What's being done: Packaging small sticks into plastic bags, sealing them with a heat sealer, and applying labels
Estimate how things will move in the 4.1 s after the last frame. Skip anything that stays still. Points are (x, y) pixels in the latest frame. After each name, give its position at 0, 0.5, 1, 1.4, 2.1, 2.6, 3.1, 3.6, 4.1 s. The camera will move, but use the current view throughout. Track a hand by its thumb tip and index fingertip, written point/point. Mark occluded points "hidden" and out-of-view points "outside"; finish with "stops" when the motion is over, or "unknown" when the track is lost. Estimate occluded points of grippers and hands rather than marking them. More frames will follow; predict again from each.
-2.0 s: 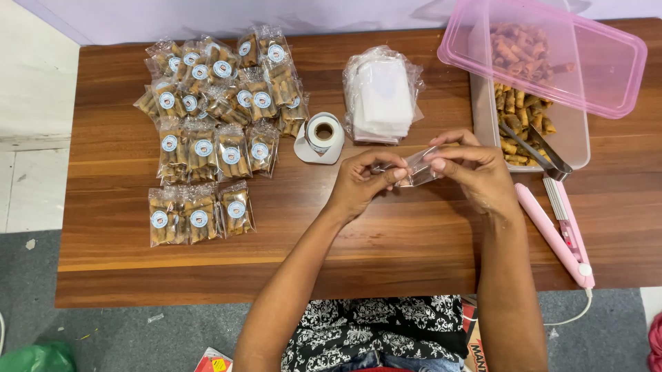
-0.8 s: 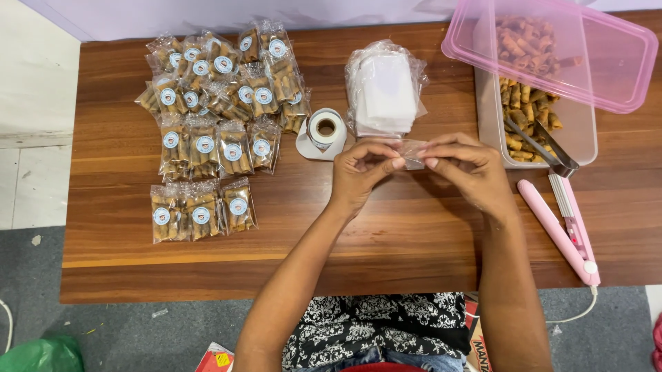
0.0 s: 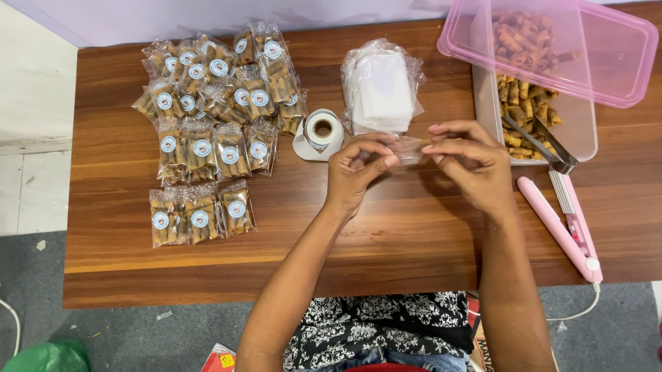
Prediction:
small clear plastic bag: (408, 151) (405, 147) (404, 147) (461, 156) (466, 157) stops
metal tongs: (543, 145) (543, 145) (543, 145) (563, 146) (616, 145) (565, 142) (543, 146) (594, 120) (594, 112)
left hand: (396, 157)/(389, 150) (394, 155)/(386, 149) (404, 155)/(398, 151) (460, 159)/(450, 154) (463, 164)/(456, 159) stops
right hand: (432, 154)/(428, 149) (430, 147)/(428, 136) (561, 164)/(592, 151) (577, 155)/(611, 139) (615, 142)/(656, 131) (581, 136)/(590, 126) (554, 162)/(574, 136) (599, 137)/(617, 124) (596, 118)/(650, 113)

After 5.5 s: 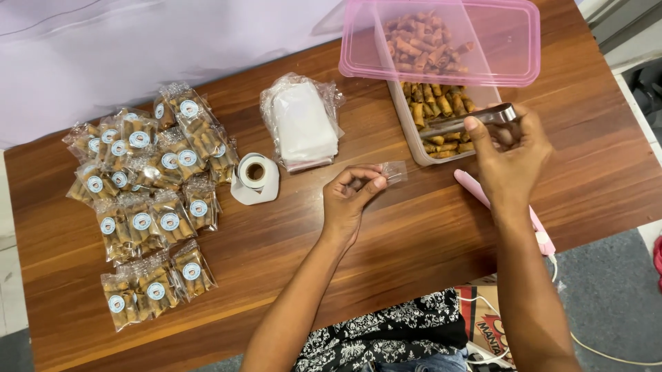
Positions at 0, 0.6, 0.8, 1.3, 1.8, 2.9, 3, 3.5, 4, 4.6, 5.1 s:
small clear plastic bag: (386, 175) (387, 174) (387, 173) (387, 174) (385, 173) (352, 194) (343, 197) (312, 206) (310, 209) (326, 204) (329, 197)
metal tongs: (468, 123) (457, 132) (472, 127) (460, 141) (495, 127) (405, 219) (384, 227) (368, 218) (362, 191) (367, 189) (373, 189)
golden snack stick: hidden hidden hidden hidden (442, 133) (369, 211) (350, 219) (314, 220) (312, 211) stops
left hand: (382, 183)/(377, 178) (383, 181)/(377, 177) (383, 182)/(377, 177) (384, 182)/(379, 178) (382, 182)/(376, 178) (354, 203)/(346, 196) (348, 205)/(339, 198) (313, 211)/(305, 199) (283, 205)/(304, 192) (304, 216)/(284, 171) (317, 208)/(290, 176)
right hand: (470, 119)/(499, 109) (448, 137)/(465, 122) (472, 129)/(491, 117) (451, 147)/(463, 131) (493, 130)/(516, 115) (400, 219)/(407, 213) (379, 228)/(381, 223) (373, 223)/(386, 208) (384, 189)/(390, 175) (382, 184)/(391, 171) (389, 181)/(398, 168)

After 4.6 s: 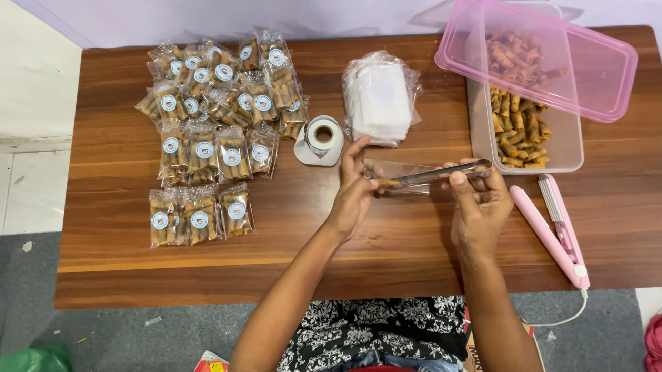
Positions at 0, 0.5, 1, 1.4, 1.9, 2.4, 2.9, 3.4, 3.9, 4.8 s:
metal tongs: (439, 175) (449, 174) (448, 175) (448, 175) (455, 177) (443, 182) (436, 184) (433, 181) (440, 179) (517, 187)
left hand: (376, 182)/(365, 136) (390, 178)/(369, 142) (388, 179)/(370, 148) (379, 177)/(363, 155) (382, 172)/(378, 162) (380, 170)/(377, 163) (379, 168)/(381, 165) (373, 173)/(383, 164) (377, 171)/(378, 167) (378, 169)/(376, 169)
right hand: (458, 173)/(468, 164) (471, 170)/(480, 161) (467, 174)/(477, 165) (468, 175)/(478, 165) (479, 178)/(490, 166) (459, 185)/(472, 174) (453, 186)/(466, 174) (456, 182)/(467, 169) (462, 180)/(473, 170) (540, 201)/(555, 187)

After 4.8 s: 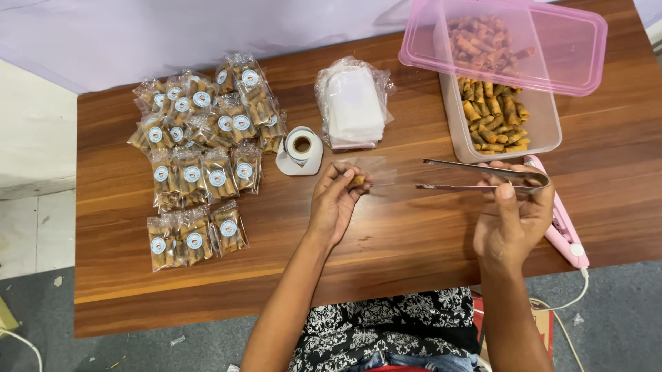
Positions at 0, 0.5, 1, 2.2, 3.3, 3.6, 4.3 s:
small clear plastic bag: (367, 175) (395, 170) (443, 146) (442, 152) stops
metal tongs: (484, 177) (543, 166) (569, 97) (552, 98) (552, 109) (552, 117) (544, 117)
golden snack stick: (357, 181) (384, 174) (434, 155) stops
left hand: (352, 174)/(350, 174) (377, 167)/(377, 170) (427, 142)/(429, 145) (426, 147)/(423, 151) stops
right hand: (505, 188)/(523, 172) (561, 174)/(580, 168) (552, 97)/(587, 91) (552, 98)/(580, 92) (555, 105)/(585, 103) (554, 120)/(585, 109) (542, 120)/(567, 108)

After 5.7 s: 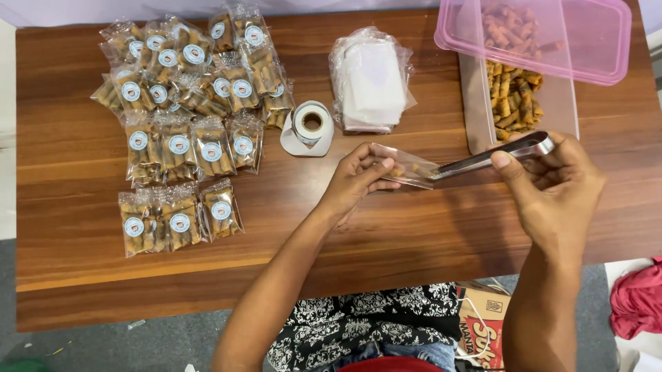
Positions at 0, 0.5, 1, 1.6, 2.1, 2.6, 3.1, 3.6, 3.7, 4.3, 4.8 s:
small clear plastic bag: (403, 167) (402, 167) (405, 165) (404, 164) (407, 161) (403, 163) (396, 164) (396, 160) (397, 160) (402, 156) (470, 139)
metal tongs: (490, 157) (467, 167) (454, 162) (463, 162) (459, 164) (453, 166) (443, 166) (451, 162) (449, 163) (550, 157) (624, 117)
golden snack stick: (391, 172) (387, 173) (390, 174) (389, 171) (391, 171) (384, 172) (378, 171) (382, 169) (382, 169) (390, 167) (458, 149)
golden snack stick: (422, 169) (393, 165) (394, 163) (391, 161) (386, 161) (384, 164) (377, 163) (384, 160) (385, 159) (385, 158) (446, 140)
left hand: (391, 163)/(393, 157) (385, 162)/(383, 157) (386, 155)/(398, 154) (384, 154)/(396, 151) (385, 156)/(397, 153) (384, 152)/(385, 153) (373, 150)/(372, 149) (378, 159)/(379, 141) (380, 161)/(381, 139) (386, 160)/(383, 146) (453, 141)/(449, 127)
right hand: (499, 154)/(528, 140) (472, 171)/(495, 157) (462, 167)/(485, 153) (483, 165)/(502, 153) (469, 166)/(488, 157) (468, 168)/(486, 157) (461, 167)/(478, 157) (470, 167)/(487, 155) (467, 167)/(484, 155) (569, 168)/(593, 162) (598, 114)/(637, 110)

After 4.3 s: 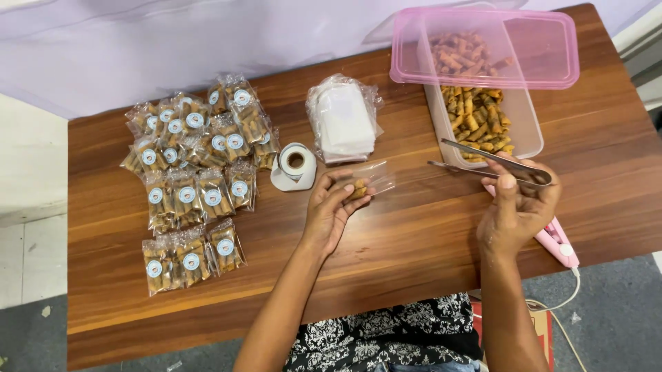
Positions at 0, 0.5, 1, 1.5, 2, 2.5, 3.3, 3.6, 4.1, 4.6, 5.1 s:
small clear plastic bag: (367, 182) (428, 159) (437, 154) (433, 158) (432, 159) (434, 160) (373, 190) (373, 194) (369, 191) (370, 192) (373, 195)
metal tongs: (492, 167) (552, 123) (508, 108) (529, 109) (515, 114) (554, 124) (456, 177) (446, 175) (432, 181) (436, 195) (432, 207)
golden snack stick: (358, 193) (419, 170) (431, 166) (425, 170) (425, 170) (426, 169) (357, 197) (362, 199) (358, 202) stops
golden snack stick: (358, 185) (418, 161) (430, 158) (425, 162) (424, 162) (425, 161) (358, 189) stops
golden snack stick: hidden hidden hidden (487, 111) (483, 112) (489, 120) (407, 196) (398, 195) (381, 186) stops
left hand: (353, 188)/(350, 176) (411, 164)/(408, 151) (424, 160)/(420, 148) (419, 163)/(416, 151) (418, 164)/(416, 150) (416, 159)/(419, 149) (351, 180)/(357, 175) (358, 189)/(358, 179) (359, 191)/(356, 180) (354, 186)/(354, 178) (357, 188)/(355, 185)
right hand: (507, 175)/(532, 167) (529, 124)/(561, 116) (487, 115)/(507, 96) (519, 124)/(531, 100) (507, 120)/(524, 104) (568, 122)/(588, 119) (469, 169)/(477, 160) (457, 166)/(465, 157) (443, 181)/(457, 166) (448, 198)/(466, 193) (441, 210)/(462, 204)

